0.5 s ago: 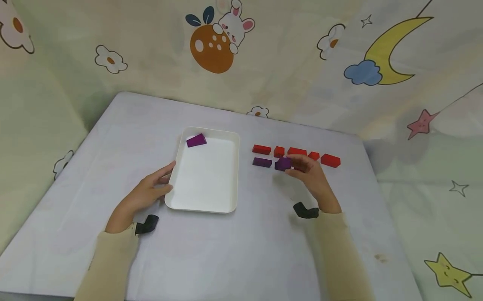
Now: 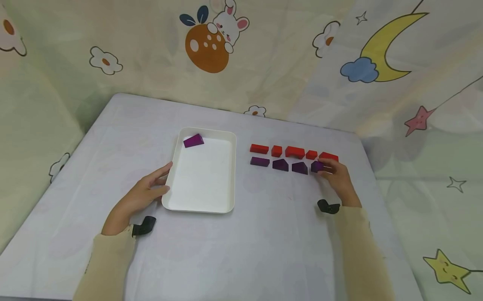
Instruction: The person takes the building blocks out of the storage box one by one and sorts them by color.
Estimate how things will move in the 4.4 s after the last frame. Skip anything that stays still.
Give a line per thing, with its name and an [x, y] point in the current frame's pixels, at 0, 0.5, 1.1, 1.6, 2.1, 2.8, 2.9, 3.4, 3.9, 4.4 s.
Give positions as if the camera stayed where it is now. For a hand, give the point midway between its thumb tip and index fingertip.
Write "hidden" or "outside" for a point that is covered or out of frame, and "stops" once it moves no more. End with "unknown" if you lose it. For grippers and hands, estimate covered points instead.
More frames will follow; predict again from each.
long purple trapezoid block: [194, 140] [194, 140] [194, 140] [194, 140] [194, 140] [190, 142] [189, 141] [212, 142] [266, 153] [316, 159]
right hand: [320, 166] [322, 168] [286, 146] [231, 135] [205, 137] [196, 141] [196, 141] [220, 140] [274, 152] [320, 159]

